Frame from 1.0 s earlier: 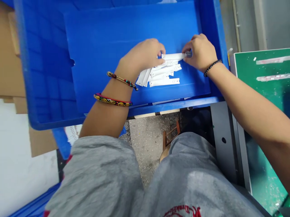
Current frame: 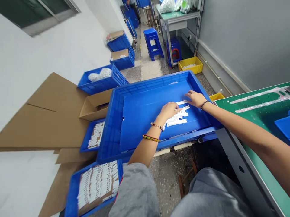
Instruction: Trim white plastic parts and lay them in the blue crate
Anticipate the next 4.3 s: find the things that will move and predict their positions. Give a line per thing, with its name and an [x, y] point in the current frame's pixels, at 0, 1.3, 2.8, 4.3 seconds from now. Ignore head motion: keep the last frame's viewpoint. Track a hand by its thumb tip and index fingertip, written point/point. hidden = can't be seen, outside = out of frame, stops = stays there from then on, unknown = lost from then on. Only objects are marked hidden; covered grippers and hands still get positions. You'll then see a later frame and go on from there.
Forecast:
white plastic strip: [182, 102] [184, 83] stops
white plastic strip: hidden hidden [182, 102] [183, 88]
left hand: [181, 110]/[178, 110] [184, 84]/[182, 82] [180, 104]/[178, 101] [177, 105]/[176, 103]
right hand: [189, 100]/[187, 97] [195, 91]/[192, 90] [188, 105]/[188, 101] [184, 109]/[183, 108]

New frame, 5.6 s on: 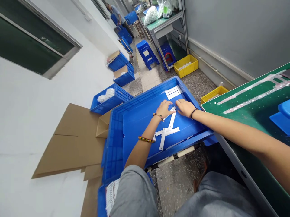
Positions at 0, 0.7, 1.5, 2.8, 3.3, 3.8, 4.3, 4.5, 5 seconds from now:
white plastic strip: [170, 112] [174, 103] [175, 99] [177, 96] [177, 97] stops
white plastic strip: [172, 131] [172, 131] [172, 131] [172, 131] [172, 131] [172, 131] [172, 129] [175, 125] [173, 113]
white plastic strip: [163, 139] [163, 139] [163, 139] [163, 139] [163, 139] [163, 139] [163, 139] [164, 136] [167, 115]
white plastic strip: [162, 131] [162, 131] [162, 131] [162, 131] [162, 131] [162, 131] [162, 131] [167, 128] [165, 126]
left hand: [175, 113]/[173, 107] [171, 108]/[171, 103] [174, 101]/[173, 99] [178, 97]/[178, 96] [177, 101]/[178, 99] [173, 108]/[172, 107] [165, 132]/[166, 128] [164, 128]/[166, 125] [168, 112]/[172, 108]
right hand: [178, 110]/[176, 106] [179, 111]/[177, 105] [178, 111]/[178, 107] [178, 110]/[178, 107] [178, 111]/[178, 107] [178, 114]/[176, 110] [180, 124]/[177, 122] [180, 117]/[177, 118] [178, 105]/[176, 105]

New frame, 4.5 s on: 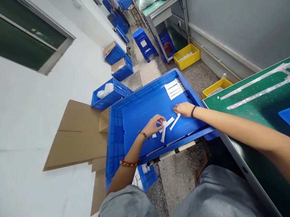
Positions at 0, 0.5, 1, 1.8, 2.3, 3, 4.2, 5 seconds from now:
white plastic strip: [175, 121] [173, 108] [174, 109] [173, 108] [177, 104] [180, 97] stops
white plastic strip: [164, 132] [166, 111] [171, 109] [172, 108] [176, 102] [179, 96] stops
left hand: [163, 125]/[165, 121] [167, 107]/[171, 103] [174, 112]/[173, 108] [178, 117]/[177, 106] [176, 108]/[177, 102] [182, 100]/[181, 96] [172, 90]/[173, 89] [170, 86]/[170, 84]
right hand: [180, 113]/[177, 114] [178, 100]/[176, 101] [177, 108]/[177, 105] [177, 105]/[179, 104] [180, 120]/[185, 119] stops

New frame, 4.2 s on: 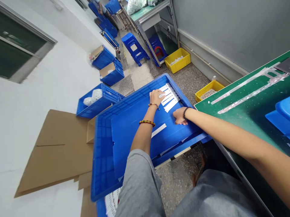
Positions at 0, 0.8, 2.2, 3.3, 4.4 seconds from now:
white plastic strip: [158, 130] [158, 130] [158, 130] [166, 130] [178, 112]
white plastic strip: [145, 139] [145, 139] [145, 139] [163, 126] [175, 116]
left hand: [165, 95]/[165, 94] [162, 91]/[162, 89] [156, 113]/[154, 112] [166, 131]/[163, 122] [176, 115]/[175, 112]
right hand: [175, 128]/[180, 126] [175, 127]/[180, 126] [176, 126]/[176, 125] [174, 122]/[171, 121] [187, 96]/[182, 89]

